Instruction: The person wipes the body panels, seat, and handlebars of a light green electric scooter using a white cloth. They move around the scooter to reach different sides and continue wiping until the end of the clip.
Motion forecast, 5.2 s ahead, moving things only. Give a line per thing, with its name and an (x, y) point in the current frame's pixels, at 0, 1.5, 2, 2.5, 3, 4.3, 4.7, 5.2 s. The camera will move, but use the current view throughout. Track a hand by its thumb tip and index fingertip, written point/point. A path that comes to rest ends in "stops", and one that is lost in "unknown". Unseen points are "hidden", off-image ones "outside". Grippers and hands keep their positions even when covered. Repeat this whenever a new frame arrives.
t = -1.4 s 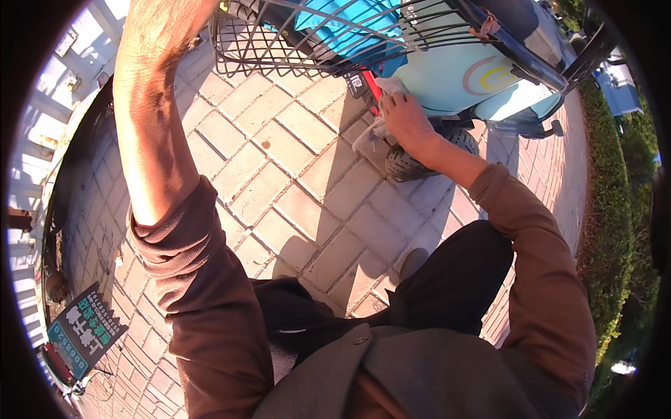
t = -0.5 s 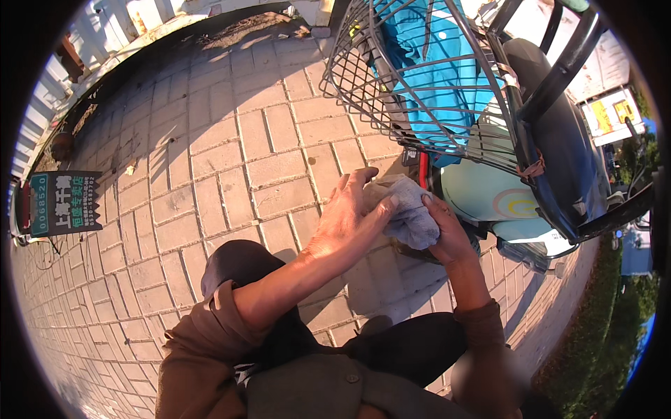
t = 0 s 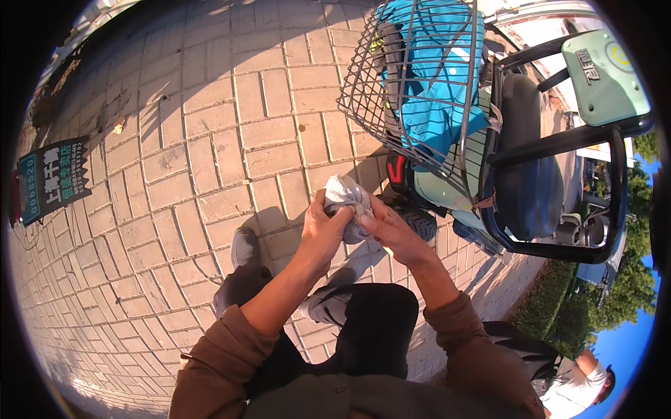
white cloth: (347, 204) (615, 174) (555, 130) (497, 103) (501, 182) hidden hidden (513, 49)
left hand: (352, 209)/(342, 193) (441, 46)/(372, 46) (419, 95)/(376, 70) (439, 92)/(418, 61) (442, 96)/(421, 59) (454, 105)/(412, 71) (297, 3)/(280, 6) outside
right hand: (366, 217)/(347, 195) (622, 172)/(609, 160) (492, 69)/(489, 66) (504, 119)/(491, 105) (513, 187)/(500, 182) (568, 167)/(556, 153) unknown

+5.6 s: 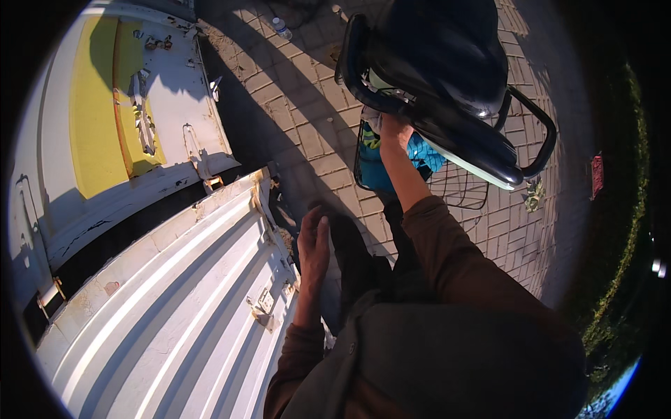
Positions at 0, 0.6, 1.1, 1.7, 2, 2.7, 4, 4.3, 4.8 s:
white cloth: (374, 115) (389, 104) (366, 114) (360, 98) (375, 92) (402, 153) (333, 107) (435, 121) (351, 121)
left hand: (323, 220)/(321, 210) (346, 80)/(353, 57) (389, 66)/(394, 54) (364, 83)/(364, 71) (369, 75)/(362, 67) (372, 62)/(364, 60) (334, 49)/(368, 40) (328, 49)/(353, 30) (342, 48)/(375, 33)
right hand: (382, 105)/(391, 102) (385, 99)/(389, 94) (368, 130)/(381, 123) (372, 95)/(381, 102) (387, 97)/(394, 105) (406, 147)/(419, 153) (323, 98)/(338, 106) (421, 116)/(442, 129) (345, 123)/(366, 128)

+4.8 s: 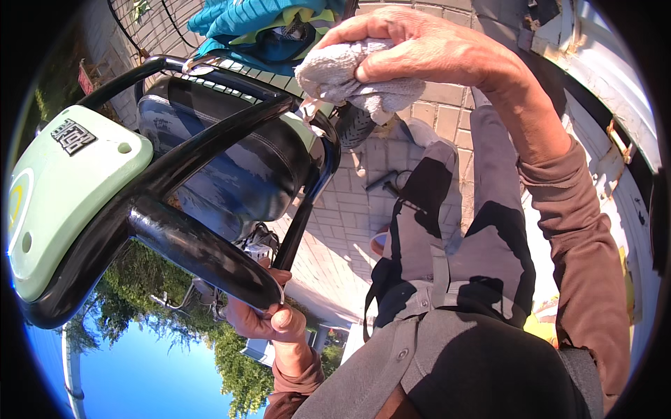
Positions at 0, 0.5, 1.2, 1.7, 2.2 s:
white cloth: (354, 75) hidden hidden (320, 78) (286, 105)
left hand: (280, 322)/(260, 259) (271, 381)/(250, 315) (280, 328)/(256, 298) unknown
right hand: (366, 78)/(327, 51) (327, 86)/(315, 77) (260, 55)/(255, 56) (328, 90)/(316, 78) (303, 115)/(287, 108)

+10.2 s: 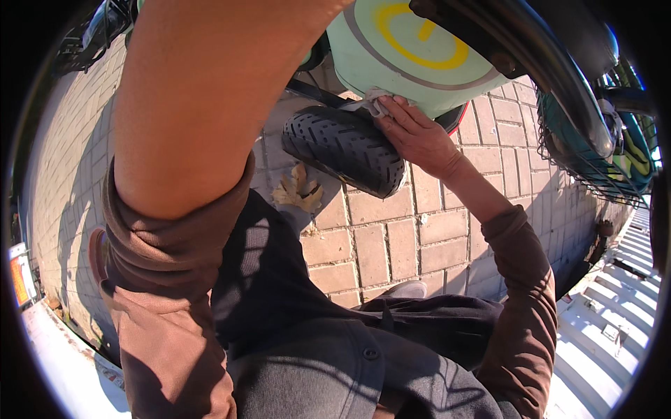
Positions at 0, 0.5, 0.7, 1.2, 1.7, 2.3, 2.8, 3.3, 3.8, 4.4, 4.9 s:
white cloth: (372, 102) (361, 94) (352, 71) (346, 75) (353, 103) (363, 4) (343, 94) outside outside (270, 57) (238, 9)
right hand: (393, 127)/(374, 108) (379, 117)/(360, 96) (394, 108)/(375, 83) (363, 114)/(352, 89) (367, 157)/(355, 77) (563, 105)/(575, 80) (564, 100)/(577, 91) (567, 103)/(578, 93) (563, 107)/(575, 93) (601, 136)/(591, 119) (607, 146)/(592, 128)

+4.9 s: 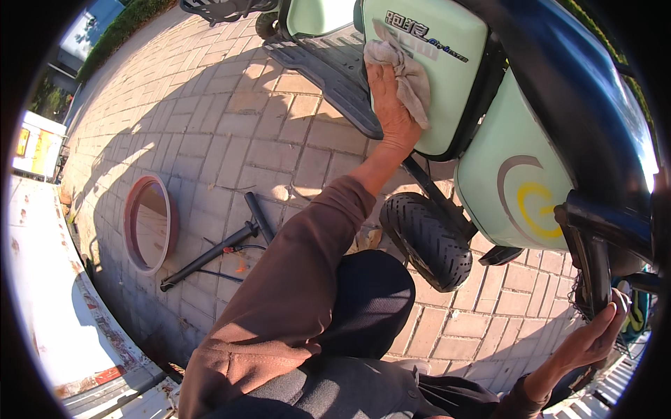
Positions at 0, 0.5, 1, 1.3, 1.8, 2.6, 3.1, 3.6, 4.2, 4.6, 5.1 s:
white cloth: (402, 73) outside (356, 83) outside (480, 61) (433, 167) (347, 63) (426, 163) (453, 138) (474, 119) (385, 156)
left hand: (410, 85)/(386, 55) (376, 0)/outside (361, 79)/(374, 83) outside (487, 65)/(484, 27) (419, 162)/(443, 167) (344, 79)/(351, 64) (419, 155)/(424, 149) (484, 52)/(485, 37) (429, 109)/(450, 99) (376, 148)/(379, 148)
right hand: (614, 309)/(611, 291) (611, 305)/(608, 293) (611, 299)/(606, 290) (610, 295)/(604, 288) (612, 298)/(608, 287) (621, 321)/(617, 299) (623, 314)/(621, 297) (621, 306)/(618, 288) (625, 308)/(627, 300) (629, 317)/(627, 304) (626, 313)/(635, 312)

